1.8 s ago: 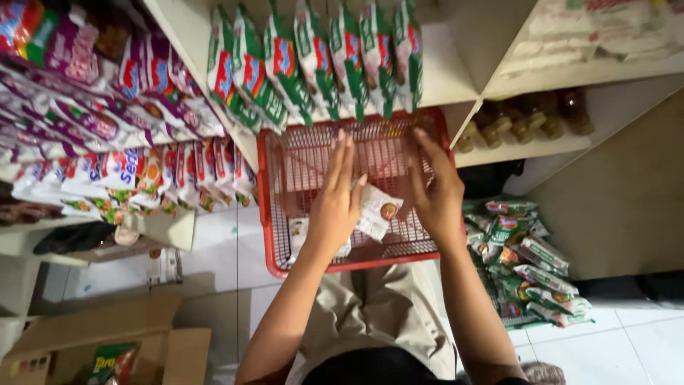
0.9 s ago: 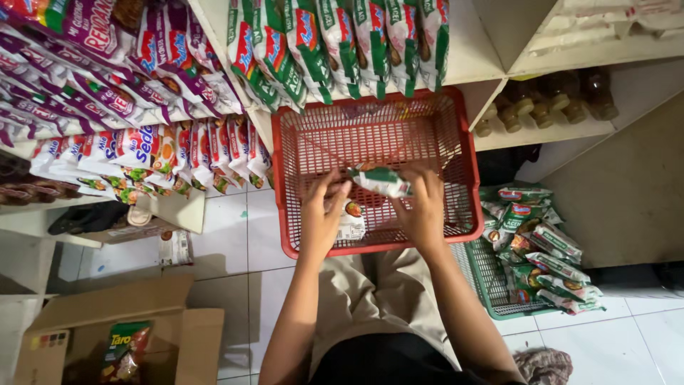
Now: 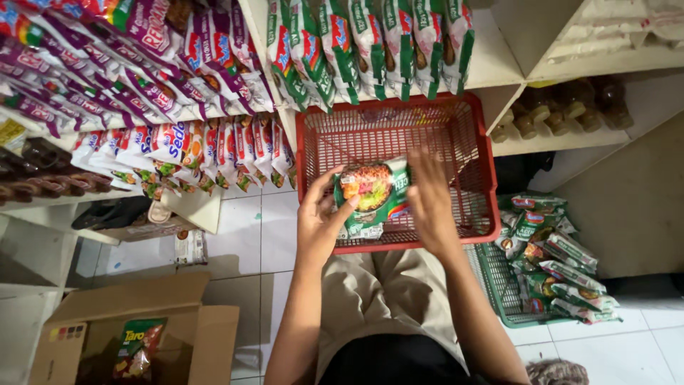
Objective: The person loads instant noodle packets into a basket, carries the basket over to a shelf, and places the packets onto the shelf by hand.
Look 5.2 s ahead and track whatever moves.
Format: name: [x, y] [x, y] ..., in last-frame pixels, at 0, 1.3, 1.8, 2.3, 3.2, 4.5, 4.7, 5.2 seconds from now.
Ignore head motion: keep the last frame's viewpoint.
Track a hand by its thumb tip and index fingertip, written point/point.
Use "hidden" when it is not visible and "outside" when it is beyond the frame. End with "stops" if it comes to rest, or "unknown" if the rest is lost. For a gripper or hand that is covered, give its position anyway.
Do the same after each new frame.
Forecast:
green instant noodle packet: [372, 192] [383, 204] [386, 200] [385, 200] [406, 184] [390, 172] [436, 159] [534, 151]
left hand: [355, 202]/[340, 169] [341, 187]/[339, 179] [350, 186]/[347, 176] [340, 182]/[336, 183] [411, 193]/[402, 157] [351, 167]/[345, 146] [397, 187]/[386, 154] [513, 187]/[493, 154]
right hand: [409, 185]/[413, 151] [423, 196]/[424, 184] [429, 188]/[425, 187] [427, 188]/[428, 190] [430, 179]/[434, 186] [396, 189]/[418, 147] [436, 179]/[458, 143] [494, 207]/[559, 153]

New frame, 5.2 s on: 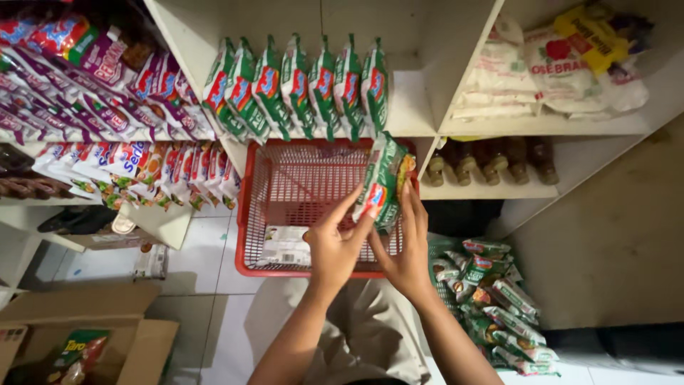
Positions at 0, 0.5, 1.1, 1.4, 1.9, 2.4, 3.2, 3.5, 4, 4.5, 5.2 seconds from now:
green instant noodle packet: [385, 182] [406, 95] [396, 80] [392, 79] [403, 83] [396, 85] [400, 89] [388, 86] [395, 78] [395, 77] [383, 97]
left hand: [373, 211]/[362, 184] [384, 163]/[372, 125] [362, 170]/[373, 117] [362, 170]/[373, 115] [345, 184]/[360, 133] [345, 180]/[364, 130] [318, 186]/[327, 140] [352, 167]/[372, 116] [350, 159]/[376, 109] [352, 160]/[373, 111] [273, 223]/[275, 187]
right hand: [370, 230]/[408, 184] [392, 136]/[423, 99] [390, 125]/[408, 88] [388, 121]/[409, 85] [394, 127]/[419, 90] [395, 132]/[412, 95] [388, 134]/[428, 108] [387, 124]/[401, 99] [394, 120]/[410, 97] [394, 124]/[412, 95] [313, 205]/[315, 184]

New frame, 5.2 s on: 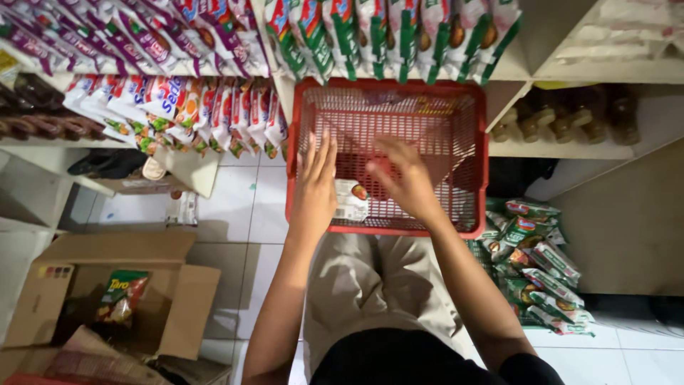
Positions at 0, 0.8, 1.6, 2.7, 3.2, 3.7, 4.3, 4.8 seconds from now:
green instant noodle packet: [347, 201] [339, 186] [358, 189] [378, 189] [391, 186] [388, 178] [388, 178] [366, 191]
left hand: [328, 179]/[334, 139] [332, 194]/[322, 166] [325, 174]/[326, 166] [339, 168]/[343, 156] [347, 162]/[352, 152] [346, 152]/[352, 149] [343, 156]/[337, 131] [344, 164]/[345, 159]
right hand: [376, 161]/[379, 137] [351, 191]/[351, 177] [391, 184]/[385, 176] [420, 172]/[417, 159] [439, 167]/[433, 163] [443, 162]/[436, 159] [405, 171]/[403, 158] [392, 170]/[389, 144]

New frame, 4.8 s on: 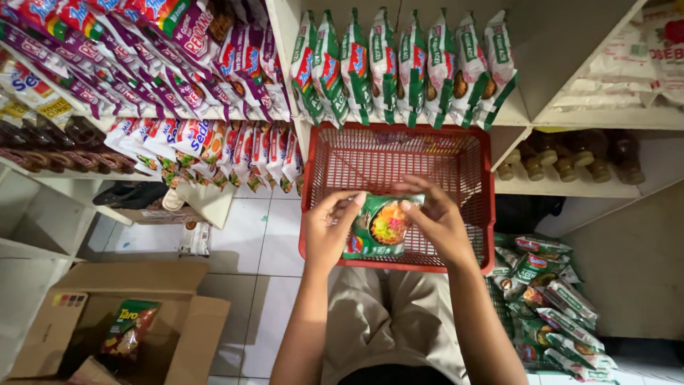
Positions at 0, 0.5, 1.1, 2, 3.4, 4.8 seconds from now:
green instant noodle packet: [382, 225] [381, 211] [385, 206] [398, 205] [531, 84] [545, 61]
left hand: [361, 198]/[361, 194] [347, 195]/[344, 173] [342, 194]/[345, 183] [354, 195]/[358, 183] [521, 141]/[538, 99] [459, 149]/[501, 97]
right hand: [406, 205]/[403, 181] [409, 188]/[407, 190] [427, 189]/[424, 180] [444, 185]/[437, 193] [537, 123]/[589, 80] [532, 102]/[604, 63]

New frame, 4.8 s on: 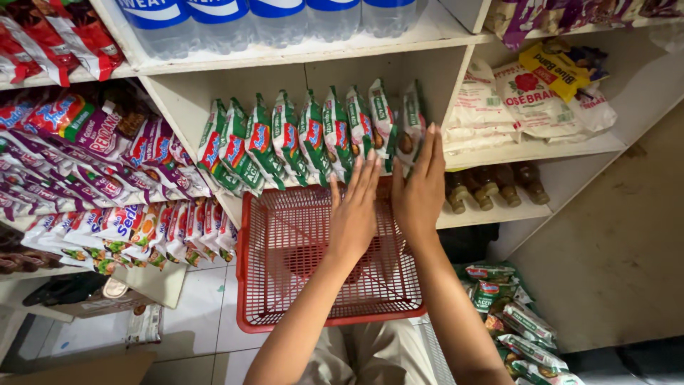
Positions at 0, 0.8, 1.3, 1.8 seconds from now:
green instant noodle packet: [411, 126] [417, 121] [413, 144] [413, 144]
left hand: [359, 203]/[376, 158] [356, 206]/[374, 164] [288, 242]/[277, 213] [255, 280]/[238, 260]
right hand: [398, 159]/[431, 127] [390, 158]/[399, 125] [422, 217]/[443, 193] [406, 254]/[413, 251]

